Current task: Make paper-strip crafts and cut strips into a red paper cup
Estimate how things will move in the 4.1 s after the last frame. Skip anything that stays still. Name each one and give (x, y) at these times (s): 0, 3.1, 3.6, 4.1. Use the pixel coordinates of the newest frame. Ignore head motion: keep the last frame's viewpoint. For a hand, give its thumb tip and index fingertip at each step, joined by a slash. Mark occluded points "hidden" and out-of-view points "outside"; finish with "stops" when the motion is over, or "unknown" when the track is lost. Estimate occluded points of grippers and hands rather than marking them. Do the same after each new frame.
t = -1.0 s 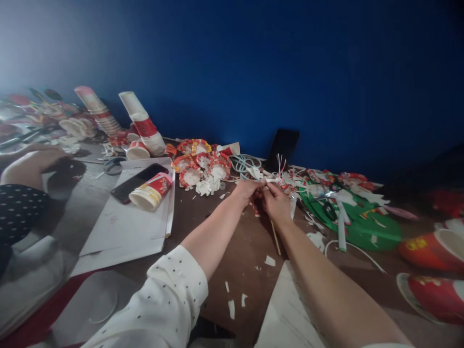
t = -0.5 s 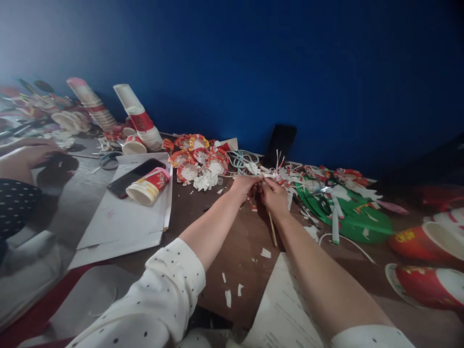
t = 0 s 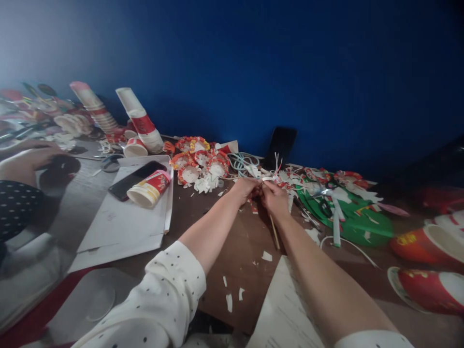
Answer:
right hand: (263, 185)/(257, 184) (262, 183)/(259, 183) (261, 184)/(264, 187) (261, 184)/(265, 189)

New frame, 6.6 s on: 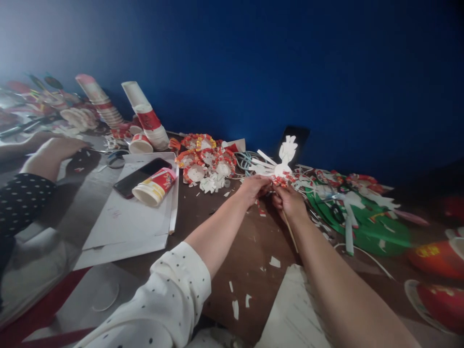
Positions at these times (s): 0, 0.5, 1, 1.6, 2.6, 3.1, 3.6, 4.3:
left hand: (272, 180)/(271, 180) (272, 179)/(270, 181) (272, 183)/(274, 182) (271, 180)/(271, 181) (256, 171)/(255, 171) (265, 176)/(263, 175) (267, 179)/(269, 178) (267, 181)/(268, 180)

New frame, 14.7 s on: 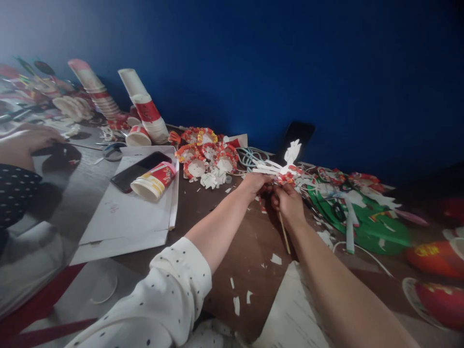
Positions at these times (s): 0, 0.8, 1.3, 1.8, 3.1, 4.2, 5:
right hand: (273, 185)/(275, 188) (272, 184)/(275, 183) (275, 183)/(276, 183) (282, 181)/(283, 181) (272, 184)/(273, 177) (275, 184)/(275, 178) (273, 184)/(270, 180)

